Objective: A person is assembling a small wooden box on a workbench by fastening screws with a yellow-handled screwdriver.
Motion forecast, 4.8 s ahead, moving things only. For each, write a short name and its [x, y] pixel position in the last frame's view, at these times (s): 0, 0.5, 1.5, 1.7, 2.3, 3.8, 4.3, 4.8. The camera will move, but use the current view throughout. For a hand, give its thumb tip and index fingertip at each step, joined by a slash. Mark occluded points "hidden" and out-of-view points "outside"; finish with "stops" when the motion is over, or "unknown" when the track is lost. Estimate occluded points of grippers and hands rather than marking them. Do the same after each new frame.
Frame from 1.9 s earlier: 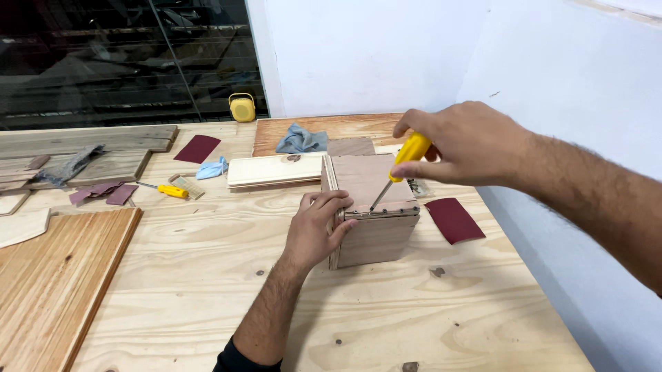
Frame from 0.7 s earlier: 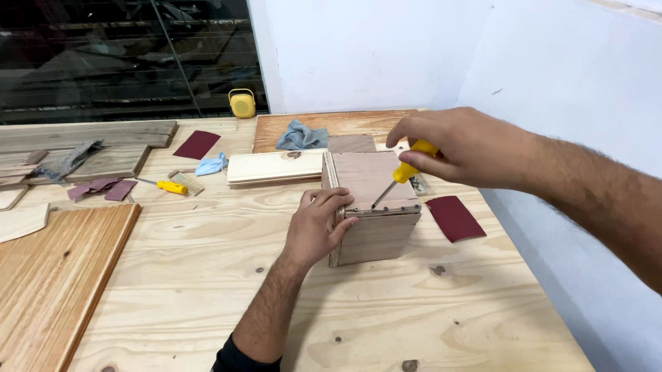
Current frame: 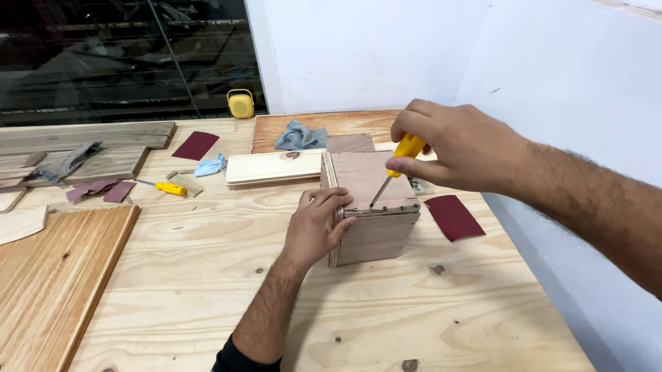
yellow-handled screwdriver: [397, 166] [408, 162] [415, 163] [415, 163] [414, 165] [413, 160] [413, 159] [423, 159]
right hand: [395, 161]/[398, 141] [421, 132]/[420, 128] [424, 129]/[422, 123] [425, 129]/[423, 125] [424, 131]/[422, 127] [415, 143]/[415, 131] [420, 148]/[411, 125] [426, 136]/[426, 127]

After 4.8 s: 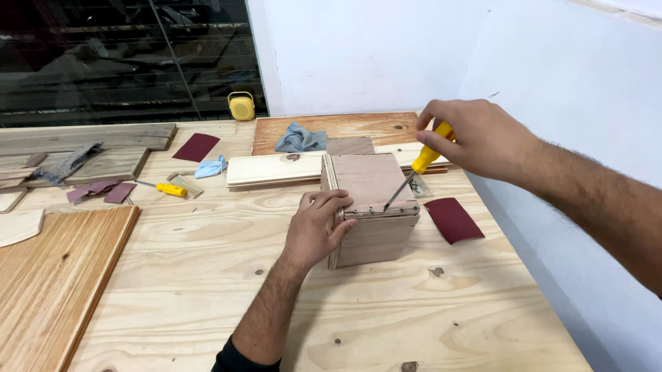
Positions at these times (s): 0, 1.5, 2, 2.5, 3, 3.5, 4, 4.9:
yellow-handled screwdriver: [422, 162] [419, 161] [420, 158] [418, 160] [415, 157] [418, 158] [443, 165] [437, 174]
right hand: [425, 139]/[424, 131] [428, 147]/[416, 130] [423, 131]/[420, 118] [418, 136]/[417, 131] [419, 144]/[402, 112] [423, 153]/[424, 129] [444, 153]/[454, 144] [438, 171]/[443, 158]

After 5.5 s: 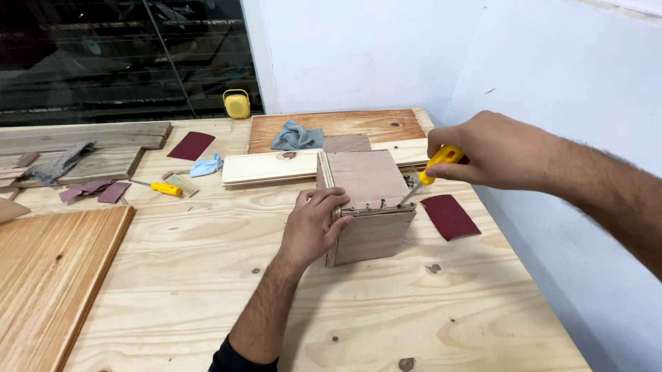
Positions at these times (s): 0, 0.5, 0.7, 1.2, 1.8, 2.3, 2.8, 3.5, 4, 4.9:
right hand: [431, 173]/[442, 169] [435, 152]/[451, 164] [445, 162]/[449, 163] [443, 165]/[457, 170] [453, 167]/[445, 172] [434, 154]/[434, 139] [492, 116]/[464, 137] [463, 103]/[443, 137] [478, 109]/[455, 141] [444, 113]/[446, 145]

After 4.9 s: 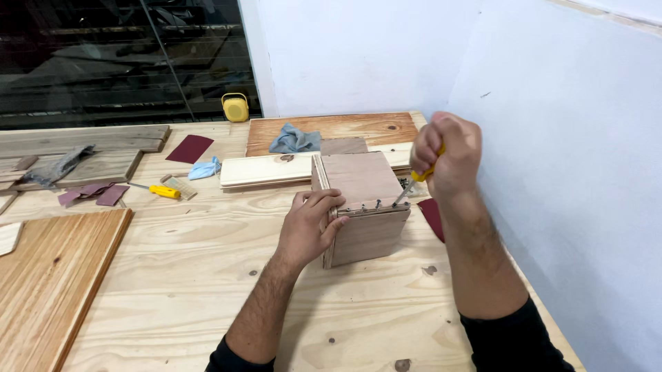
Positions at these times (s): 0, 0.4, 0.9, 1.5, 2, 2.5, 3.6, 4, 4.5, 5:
yellow-handled screwdriver: [420, 173] [423, 173] [414, 186] [424, 172] [430, 170] [438, 166] [428, 168] [426, 169] [427, 172] [415, 182]
right hand: [438, 118]/[441, 149] [444, 120]/[445, 153] [428, 145]/[445, 173] [442, 122]/[451, 157] [456, 115]/[451, 149] [489, 105]/[458, 133] [460, 105]/[457, 146] [452, 113]/[450, 140] [462, 121]/[454, 149] [437, 137]/[427, 177]

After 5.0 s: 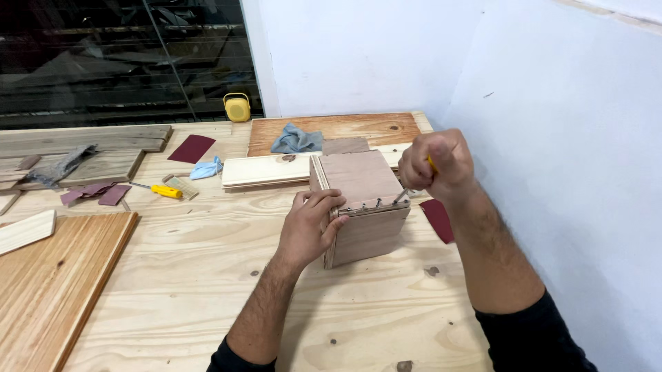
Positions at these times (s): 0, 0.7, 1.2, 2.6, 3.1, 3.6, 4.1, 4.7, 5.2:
yellow-handled screwdriver: [416, 181] [426, 165] [423, 166] [424, 161] [431, 157] [427, 157] [425, 166] [423, 166] [425, 157]
right hand: [439, 135]/[428, 176] [489, 119]/[441, 133] [472, 96]/[444, 138] [443, 100]/[446, 133] [464, 91]/[446, 120] [458, 88]/[441, 121] [441, 108]/[447, 140] [439, 113]/[451, 142] [439, 96]/[437, 125]

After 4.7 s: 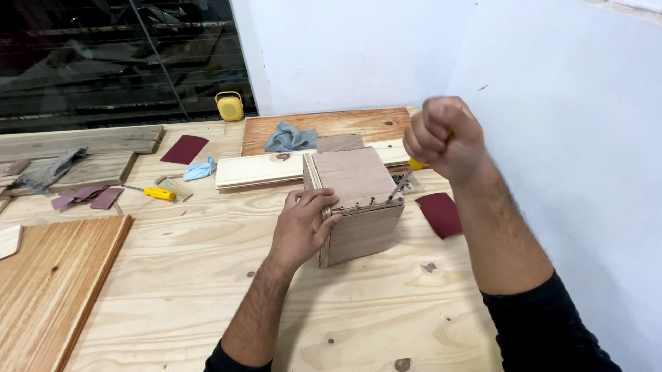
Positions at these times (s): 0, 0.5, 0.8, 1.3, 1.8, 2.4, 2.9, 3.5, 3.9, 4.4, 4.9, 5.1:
yellow-handled screwdriver: [418, 162] [420, 153] [418, 162] [420, 156] [419, 161] [421, 156] [425, 160] [426, 161] [438, 146] [437, 162] stops
right hand: [433, 108]/[446, 138] [433, 91]/[431, 120] [443, 103]/[447, 140] [429, 93]/[421, 122] [437, 151]/[424, 157] [417, 169]/[421, 130] [426, 151]/[431, 136] [463, 155]/[433, 139] [448, 137]/[445, 116] [443, 154]/[446, 143] [453, 166]/[445, 153] [454, 166]/[443, 153]

